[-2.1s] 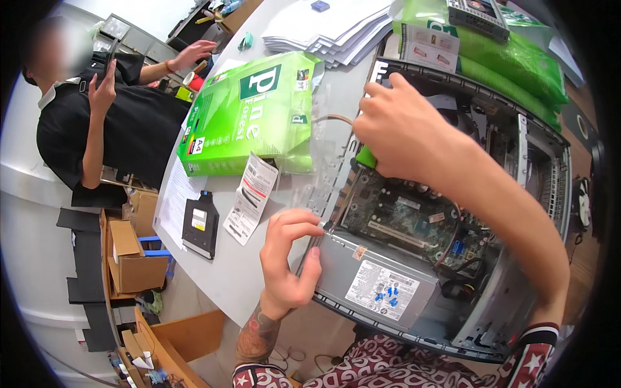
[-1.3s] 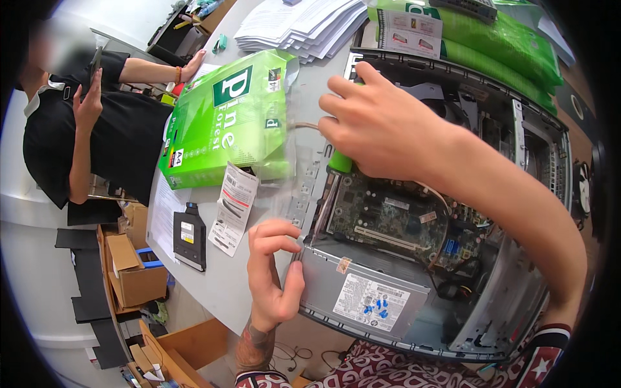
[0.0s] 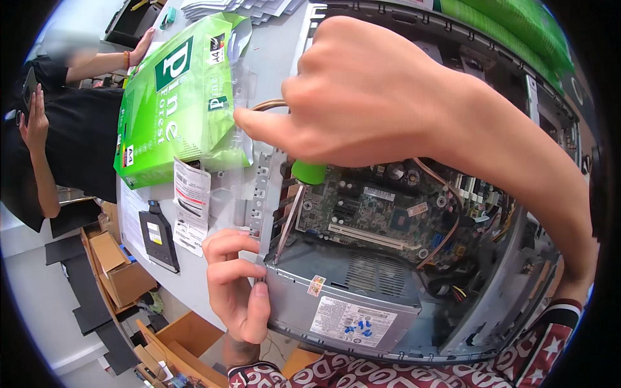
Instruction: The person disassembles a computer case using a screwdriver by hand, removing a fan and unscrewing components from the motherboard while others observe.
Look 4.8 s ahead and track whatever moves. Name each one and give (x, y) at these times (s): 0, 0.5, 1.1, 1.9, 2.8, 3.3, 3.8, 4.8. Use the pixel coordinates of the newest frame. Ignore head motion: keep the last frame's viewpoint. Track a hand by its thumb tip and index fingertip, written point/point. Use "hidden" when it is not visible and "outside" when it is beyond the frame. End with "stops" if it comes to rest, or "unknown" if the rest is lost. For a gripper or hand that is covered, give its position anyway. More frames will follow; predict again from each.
green-handled screwdriver: (309, 173) (324, 149) hidden (552, 268) (553, 263) (553, 269) (549, 274) (554, 277)
small silver screw: hidden hidden hidden hidden (552, 212) (550, 222) (546, 227) (555, 230)
left hand: (265, 291)/(256, 269) (258, 286)/(243, 261) (218, 245)/(208, 223) (286, 218)/(288, 200) (294, 223)/(294, 216) (292, 223)/(294, 218) (293, 224)/(297, 218) (295, 227)/(302, 219)
right hand: (313, 115)/(319, 107) (340, 88)/(336, 76) unknown

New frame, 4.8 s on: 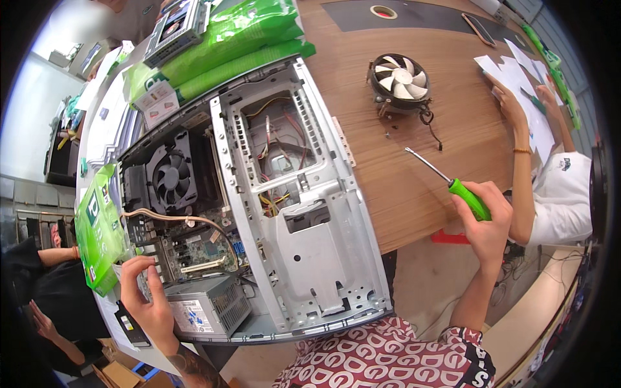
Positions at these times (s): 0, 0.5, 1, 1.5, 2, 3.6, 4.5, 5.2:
green-handled screwdriver: (456, 187) (459, 183) (451, 175) (273, 236) (210, 270) (142, 113) (143, 133) (125, 152)
small silver screw: (408, 151) (404, 145) (358, 135) (204, 232) (175, 269) hidden hidden hidden
left hand: (150, 271)/(150, 265) (153, 272)/(152, 266) (167, 272)/(165, 268) (168, 280)/(161, 259) (179, 285)/(171, 259) (219, 244)/(220, 236) (218, 237)/(229, 226) (211, 240)/(220, 233)
right hand: (457, 199)/(466, 186) (461, 194)/(470, 181) (455, 194)/(464, 170) (297, 249)/(271, 221) (228, 279)/(202, 262) (149, 117)/(161, 99) (153, 141)/(161, 120) (140, 163)/(154, 141)

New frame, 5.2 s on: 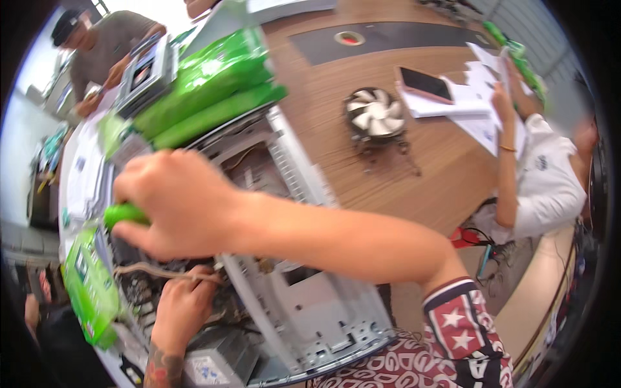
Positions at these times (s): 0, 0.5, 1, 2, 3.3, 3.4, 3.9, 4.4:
green-handled screwdriver: (115, 216) (110, 224) (115, 223) (119, 221) (122, 226) (121, 229) (126, 224) (124, 222)
left hand: (210, 291)/(218, 284) (212, 284)/(216, 281) (211, 290)/(219, 282) (214, 283)/(213, 275) stops
right hand: (132, 227)/(143, 202) (126, 240)/(134, 213) (129, 237)/(135, 212) (129, 234)/(136, 209) (133, 239)/(140, 214) (134, 240)/(140, 215) (137, 236)/(144, 210) (136, 235)/(143, 209)

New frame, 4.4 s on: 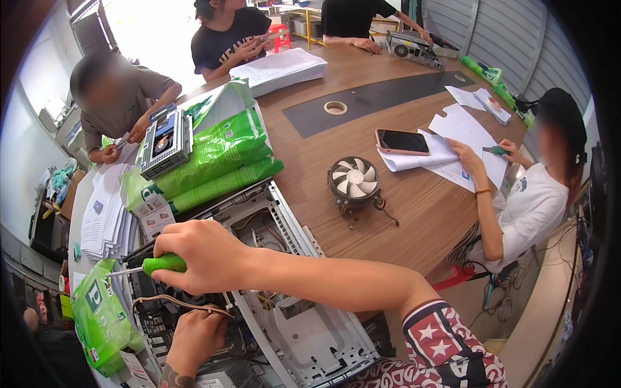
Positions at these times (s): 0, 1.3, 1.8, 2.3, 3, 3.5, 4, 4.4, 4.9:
green-handled screwdriver: (149, 266) (151, 270) (154, 270) (156, 267) (160, 263) (166, 270) stops
left hand: (224, 325)/(225, 320) (222, 326)/(223, 322) (220, 326)/(225, 323) (220, 328)/(223, 325) (228, 324)/(230, 313) (230, 321)/(238, 309) stops

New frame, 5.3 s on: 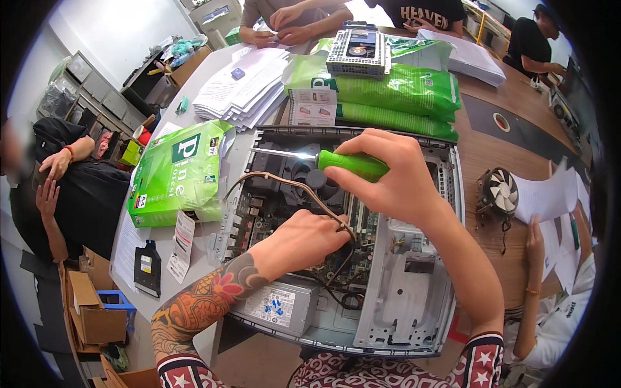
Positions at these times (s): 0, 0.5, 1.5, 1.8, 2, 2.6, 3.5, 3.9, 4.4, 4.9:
green-handled screwdriver: (326, 160) (325, 161) (373, 244) (347, 222) (346, 222) (320, 225) (292, 202) stops
left hand: (323, 246)/(337, 238) (323, 244)/(331, 236) (309, 214)/(318, 212) (316, 224)/(327, 218) (327, 239)/(340, 224) (333, 235)/(334, 223) (310, 233)/(311, 217) (296, 226)/(289, 209) (298, 226)/(291, 210) (280, 225)/(279, 195)
right hand: (334, 174)/(343, 155) (332, 175)/(344, 157) (401, 261)/(404, 223) (367, 219)/(366, 199) (360, 218)/(359, 202) (338, 225)/(323, 205) (303, 216)/(322, 192) (312, 219)/(315, 194) (283, 222)/(307, 193) (288, 199)/(308, 184)

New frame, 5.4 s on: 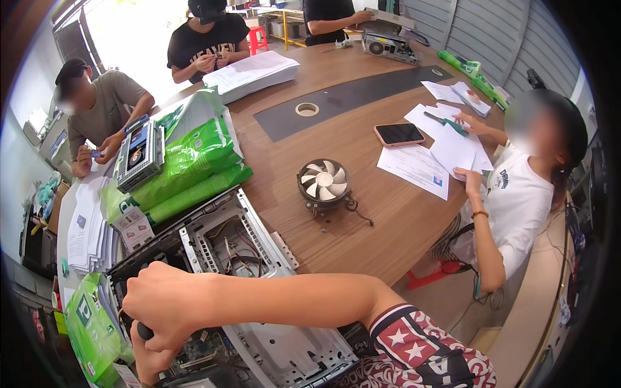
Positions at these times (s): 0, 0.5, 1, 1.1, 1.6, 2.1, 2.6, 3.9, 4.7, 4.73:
green-handled screwdriver: (145, 332) (145, 332) (142, 327) (143, 331) (141, 326) (142, 324) (142, 328) (162, 318) hidden hidden
left hand: (176, 339)/(159, 314) (175, 336)/(163, 317) (174, 335)/(162, 319) (174, 338)/(161, 318) (177, 336)/(169, 318) (176, 337)/(168, 322) (176, 337)/(165, 317) (184, 337)/(182, 332) (212, 318)/(207, 313) (213, 317)/(208, 312)
right hand: (163, 337)/(165, 315) (159, 342)/(160, 315) (152, 334)/(149, 307) (154, 339)/(148, 313) (153, 336)/(149, 305) (154, 333)/(150, 310) (157, 341)/(153, 318) (155, 334)/(171, 298) (146, 345)/(161, 321) (146, 343)/(160, 320)

